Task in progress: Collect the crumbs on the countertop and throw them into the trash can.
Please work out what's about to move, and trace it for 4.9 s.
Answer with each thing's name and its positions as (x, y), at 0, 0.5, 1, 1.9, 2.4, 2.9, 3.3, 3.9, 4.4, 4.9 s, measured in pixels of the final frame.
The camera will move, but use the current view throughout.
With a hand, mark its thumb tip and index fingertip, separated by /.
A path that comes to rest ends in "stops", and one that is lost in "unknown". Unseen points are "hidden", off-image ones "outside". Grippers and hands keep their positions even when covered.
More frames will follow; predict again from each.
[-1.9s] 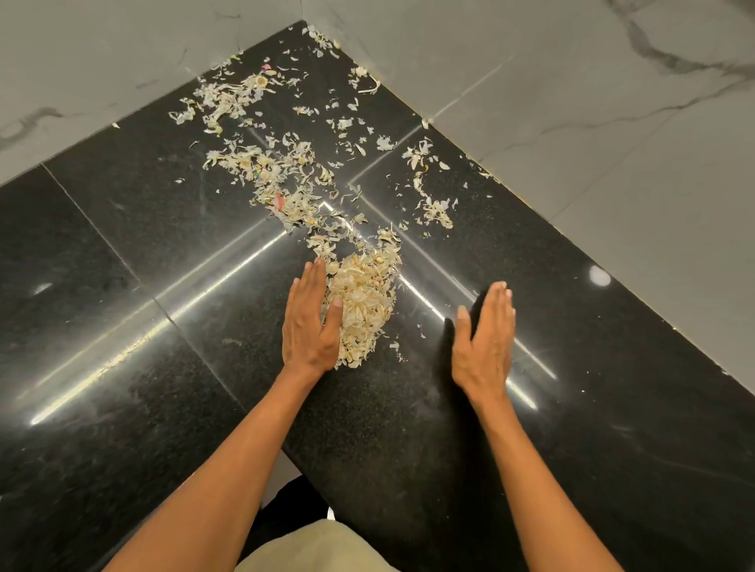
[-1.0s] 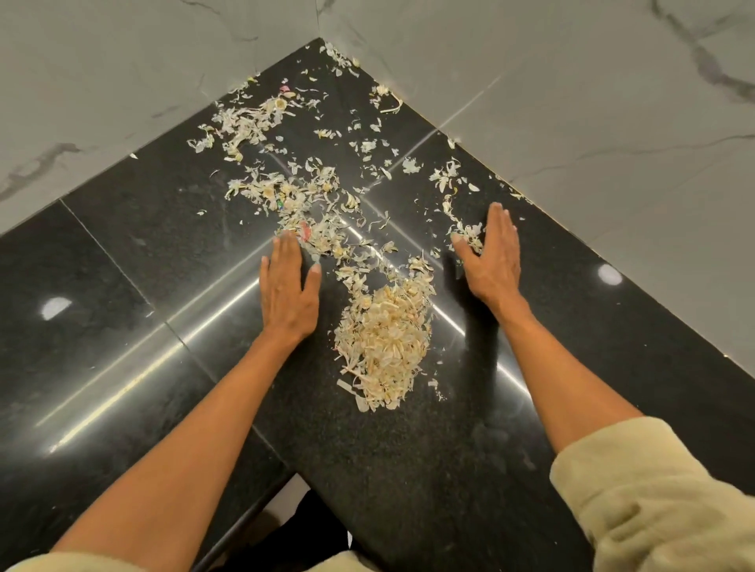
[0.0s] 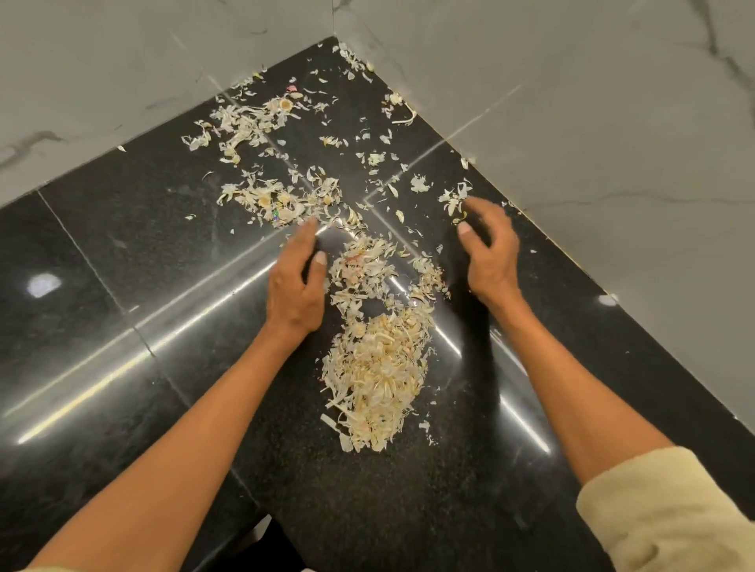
pale garlic peel crumbs: (373, 336) (368, 322) (365, 314) (362, 271) (339, 213) (337, 207) stops
left hand: (319, 250)/(309, 217) (320, 238)/(308, 202) (304, 212)/(290, 176) (209, 160)/(181, 126) (208, 122)/(188, 89) (252, 102)/(241, 72) (272, 91)/(270, 62) (272, 73)/(281, 56) (259, 74)/(264, 47) (246, 86)/(256, 61)
right hand: (460, 227)/(463, 205) (393, 231)/(396, 208) (380, 205)/(389, 178) (372, 134)/(388, 113) (364, 105)/(376, 81) (336, 85)/(347, 57) (328, 77)/(332, 51) (319, 61)/(308, 43) (309, 63)/(298, 51) (334, 69)/(312, 58)

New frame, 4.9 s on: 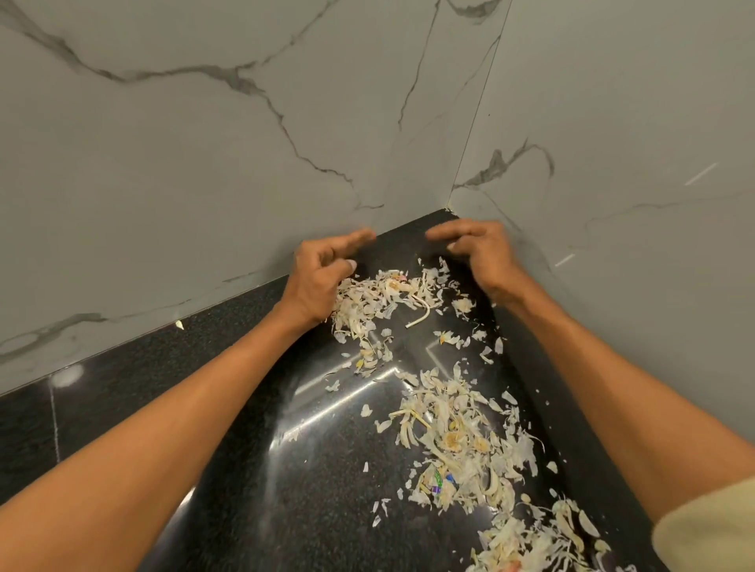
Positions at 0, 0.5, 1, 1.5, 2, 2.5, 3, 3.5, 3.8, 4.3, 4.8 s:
pale garlic peel crumbs: (454, 436) (456, 437) (456, 435) (489, 511) outside outside outside outside outside stops
left hand: (355, 268)/(369, 237) (367, 258)/(374, 227) (358, 274)/(369, 245) (384, 353)/(409, 316) (417, 492)/(437, 430) outside/(470, 554) outside outside outside/(270, 495) (195, 371)/(188, 316) (286, 443)/(325, 396)
right hand: (457, 250)/(435, 237) (470, 261)/(453, 234) (466, 272)/(446, 247) (435, 359)/(407, 328) (466, 486)/(433, 439) outside/(468, 567) outside (565, 522)/(550, 451) (479, 483)/(459, 431) (328, 452)/(308, 392) (375, 483)/(364, 482)

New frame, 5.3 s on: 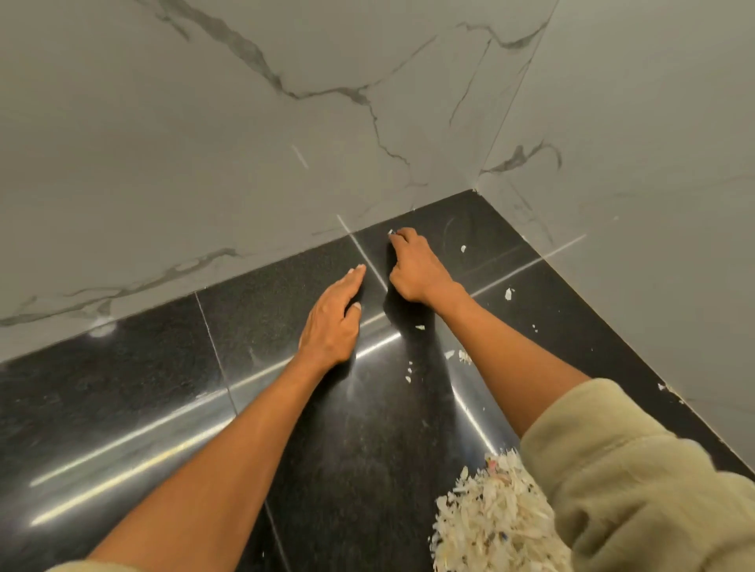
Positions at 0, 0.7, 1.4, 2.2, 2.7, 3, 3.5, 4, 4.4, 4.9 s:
pale garlic peel crumbs: (495, 525) (495, 525) (495, 525) (490, 529) (501, 540) (504, 552) (525, 571) stops
left hand: (356, 306)/(360, 267) (374, 306)/(370, 264) (411, 337)/(417, 291) (479, 360)/(481, 321) (503, 408)/(501, 370) (507, 409)/(505, 369) (508, 415)/(508, 376) stops
right hand: (401, 267)/(398, 239) (466, 278)/(443, 272) (496, 329)/(462, 318) (553, 349)/(534, 324) (601, 388)/(581, 361) (562, 431)/(533, 402) (675, 432)/(660, 390) (662, 462)/(621, 430) (644, 497)/(621, 447) (706, 469)/(695, 432)

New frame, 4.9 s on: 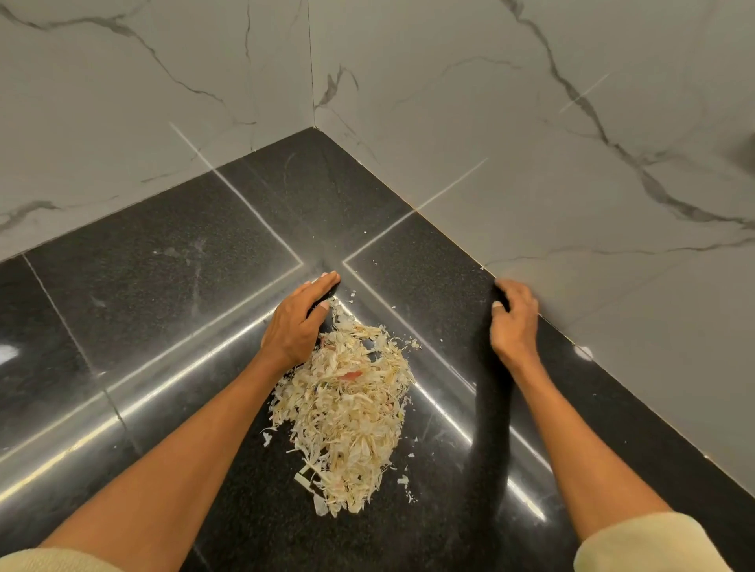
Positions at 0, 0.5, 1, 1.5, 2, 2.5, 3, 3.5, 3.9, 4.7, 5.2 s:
pale garlic peel crumbs: (342, 407) (342, 407) (345, 409) (344, 408) (343, 408) (341, 409) (336, 434) (337, 427) (337, 431) (340, 415) (341, 416)
left hand: (324, 302)/(334, 274) (323, 304)/(336, 275) (323, 302)/(334, 276) (317, 305)/(323, 270) (317, 304)/(327, 273) (318, 317)/(334, 288) (311, 364)/(335, 332) (286, 395)/(301, 353) (286, 437)/(286, 385) (260, 452)/(266, 408) (242, 447)/(251, 410)
right hand: (495, 312)/(490, 289) (423, 304)/(404, 282) (370, 319)/(343, 301) (363, 273)/(346, 247) (377, 284)/(372, 260) (375, 314)/(371, 291) (351, 363)/(344, 338) (422, 444)/(428, 407) (376, 461)/(413, 414) (307, 501)/(304, 445) (281, 487)/(279, 434)

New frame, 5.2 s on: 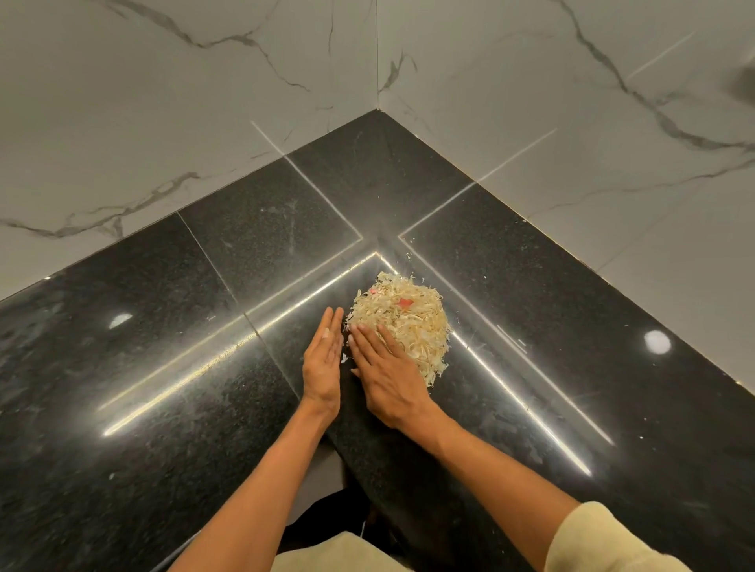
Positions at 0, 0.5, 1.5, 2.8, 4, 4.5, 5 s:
left hand: (331, 334)/(335, 315) (348, 317)/(350, 295) (369, 292)/(363, 269) (365, 296)/(363, 272) (353, 320)/(351, 300) (345, 323)/(344, 307) (326, 322)/(337, 307)
right hand: (358, 367)/(355, 332) (444, 310)/(450, 277) (413, 243)/(420, 226) (485, 244)/(499, 225) (406, 354)/(453, 323) (373, 341)/(404, 301) (347, 381)/(354, 338)

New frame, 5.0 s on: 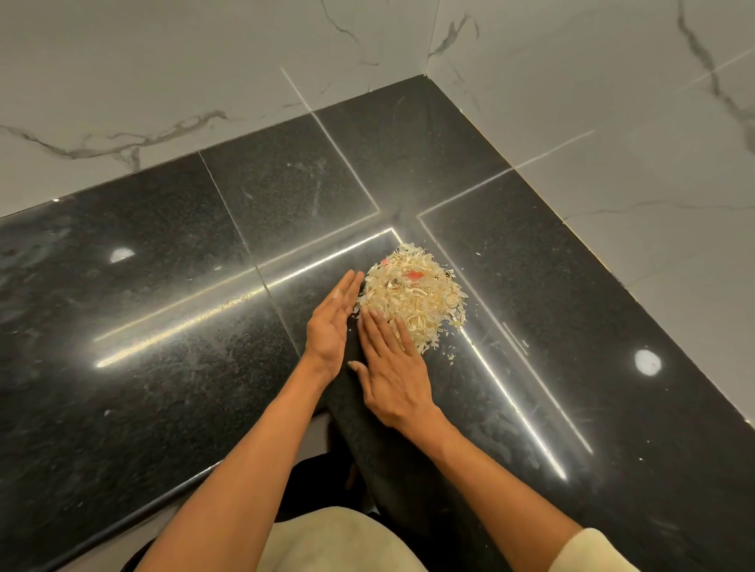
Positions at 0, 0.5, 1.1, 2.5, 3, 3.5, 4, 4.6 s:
pale garlic peel crumbs: (412, 297) (410, 302) (410, 301) (409, 301) (406, 301) (408, 303) (405, 309) (404, 312)
left hand: (344, 294)/(356, 280) (354, 296)/(361, 282) (355, 296)/(362, 281) (361, 300)/(368, 284) (356, 281)/(350, 256) (393, 266)/(388, 243) (396, 266)/(402, 246) (400, 279)/(404, 254)
right hand: (357, 357)/(370, 315) (402, 402)/(383, 386) (427, 375)/(414, 364) (433, 334)/(448, 301) (452, 271)/(484, 249) (413, 263)/(420, 240) (411, 268)/(406, 249) (428, 289)/(441, 269)

